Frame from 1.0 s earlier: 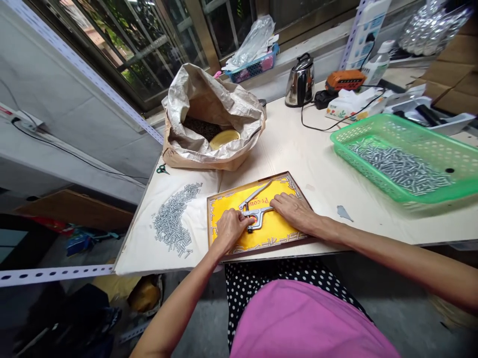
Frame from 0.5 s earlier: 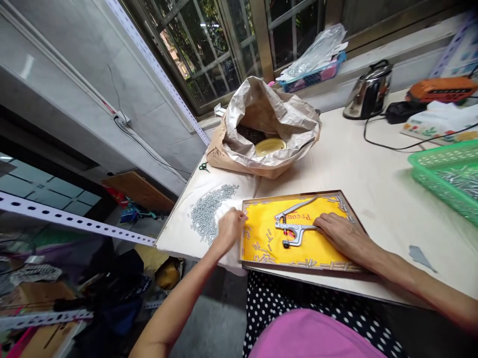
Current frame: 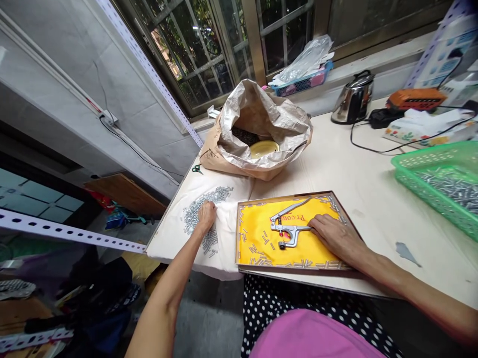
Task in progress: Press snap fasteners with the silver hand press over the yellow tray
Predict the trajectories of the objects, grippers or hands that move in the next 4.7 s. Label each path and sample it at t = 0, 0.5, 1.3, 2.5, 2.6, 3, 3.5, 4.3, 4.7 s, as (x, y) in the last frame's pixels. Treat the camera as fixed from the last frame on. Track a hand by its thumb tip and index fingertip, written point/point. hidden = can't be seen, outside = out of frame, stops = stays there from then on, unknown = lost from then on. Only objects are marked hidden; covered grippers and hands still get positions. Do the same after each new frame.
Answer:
small metal fastener: hidden (240, 214) (204, 229) (283, 237) (283, 237) (282, 239) (281, 241) (286, 239) (284, 243)
left hand: (214, 209)/(216, 210) (238, 217)/(238, 217) (207, 231)/(203, 228) (287, 236)/(278, 242) (287, 237)/(277, 242) (288, 243)/(279, 243) (285, 245)/(280, 246) (295, 259)/(301, 255) (281, 242)/(281, 246)
right hand: (314, 228)/(312, 232) (246, 217)/(251, 218) (214, 230)/(212, 229) (314, 230)/(311, 233) (314, 231)/(311, 234) (315, 231)/(311, 235) (316, 233)/(313, 236) (304, 207)/(303, 212) (302, 206)/(300, 209)

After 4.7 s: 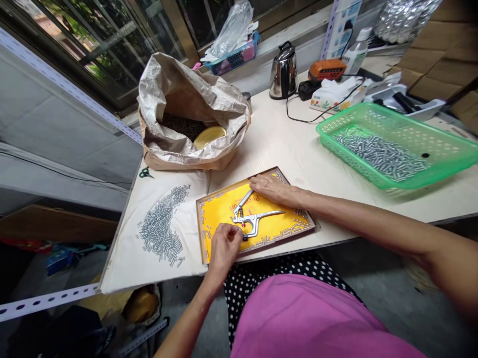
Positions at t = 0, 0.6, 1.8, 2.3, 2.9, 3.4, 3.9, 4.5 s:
silver hand press: (249, 216) (250, 216) (252, 218) (256, 209) (241, 212) (244, 219) (249, 215) (250, 215)
small metal fastener: hidden hidden hidden hidden hidden hidden (175, 206) (243, 223)
left hand: (240, 232)/(241, 235) (249, 231)/(242, 237) (253, 228)/(248, 218) (257, 213)/(254, 213) (263, 225)/(265, 226) (173, 213)/(176, 215) (177, 208)/(180, 210) (241, 224)/(242, 224)
right hand: (255, 189)/(255, 192) (258, 190)/(257, 195) (270, 220)/(268, 205) (261, 210)/(261, 209) (257, 194)/(258, 196) (257, 193)/(258, 197) (266, 187)/(265, 191) (269, 185)/(267, 188)

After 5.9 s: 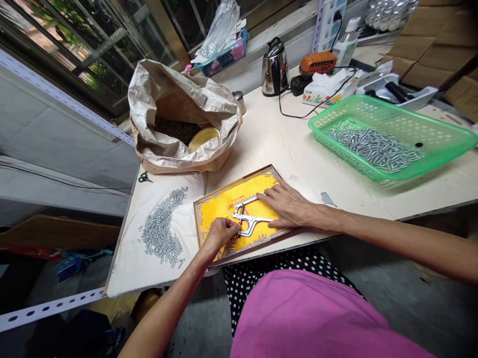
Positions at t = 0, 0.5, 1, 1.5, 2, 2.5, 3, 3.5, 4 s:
silver hand press: (249, 217) (249, 213) (251, 207) (236, 205) (236, 210) (240, 212) stops
small metal fastener: hidden hidden hidden hidden hidden hidden hidden (224, 210) (233, 219)
left hand: (238, 227)/(237, 234) (253, 223)/(250, 204) (250, 210)/(248, 207) (257, 217)/(259, 219) (230, 218)/(224, 222) (192, 208)/(195, 211) (183, 199)/(186, 199) (223, 212)/(222, 214) (236, 217)/(233, 224)
right hand: (269, 223)/(258, 196) (261, 217)/(247, 198) (255, 207)/(255, 206) (256, 186)/(257, 188) (247, 221)/(253, 214) (256, 211)/(260, 212) (257, 212)/(262, 214) stops

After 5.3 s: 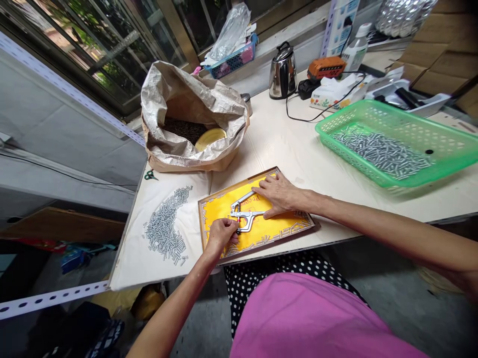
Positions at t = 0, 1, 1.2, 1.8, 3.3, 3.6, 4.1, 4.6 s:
silver hand press: (245, 213) (258, 208) (250, 205) (241, 220) (246, 211) (249, 209) (251, 213) (251, 214)
small metal fastener: hidden hidden hidden hidden (210, 203) (230, 216) (244, 223) (245, 224)
left hand: (236, 224)/(237, 230) (259, 211)/(256, 211) (261, 216)/(260, 208) (200, 201)/(203, 204) (212, 206)/(211, 205) (234, 216)/(231, 216) (246, 222)/(243, 227) (248, 224)/(244, 230)
right hand: (263, 213)/(256, 191) (264, 208)/(265, 207) (265, 215)/(262, 197) (257, 211)/(261, 208) (266, 211)/(266, 215) stops

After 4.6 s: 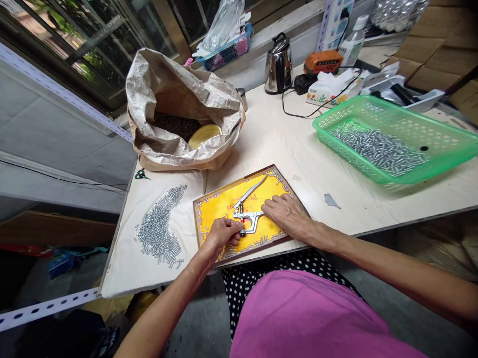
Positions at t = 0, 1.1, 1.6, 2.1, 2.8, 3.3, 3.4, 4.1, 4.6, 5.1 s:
silver hand press: (249, 214) (249, 213) (253, 212) (254, 212) (240, 223) (240, 225) (240, 225) (241, 216) (245, 214) (247, 215)
small metal fastener: hidden hidden hidden hidden hidden hidden hidden (225, 220) (228, 219) (239, 225)
left hand: (246, 225)/(242, 230) (244, 225)/(239, 231) (258, 221)/(253, 202) (255, 219)/(252, 211) (203, 210)/(209, 205) (174, 208)/(176, 208) (174, 208)/(176, 209) (226, 221)/(226, 224) (232, 220)/(228, 219) (242, 226)/(239, 229)
right hand: (267, 213)/(267, 215) (264, 218)/(262, 200) (265, 219)/(261, 202) (262, 214)/(261, 210) (257, 205)/(258, 204) (259, 229)/(259, 227) (259, 229)/(259, 227) (264, 216)/(264, 222) (266, 214)/(267, 219) (268, 219)/(266, 222)

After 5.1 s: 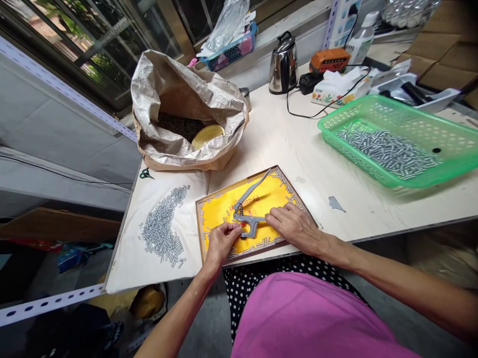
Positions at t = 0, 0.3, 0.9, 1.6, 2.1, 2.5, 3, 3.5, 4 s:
silver hand press: (249, 217) (249, 218) (249, 221) (250, 220) (258, 215) (258, 209) (244, 217) (244, 210) (244, 205)
left hand: (244, 227)/(241, 230) (248, 230)/(240, 237) (247, 234)/(242, 240) (243, 234)/(242, 242) (265, 220)/(262, 200) (260, 212)/(257, 208) (222, 214)/(224, 216) (218, 219)/(220, 222) (226, 219)/(228, 215)
right hand: (271, 221)/(268, 224) (270, 217)/(271, 222) (270, 220)/(269, 220) (268, 225)/(261, 200) (267, 224)/(262, 203) (262, 211)/(262, 205) (263, 211)/(261, 215) (264, 208)/(263, 213) (263, 206)/(265, 207)

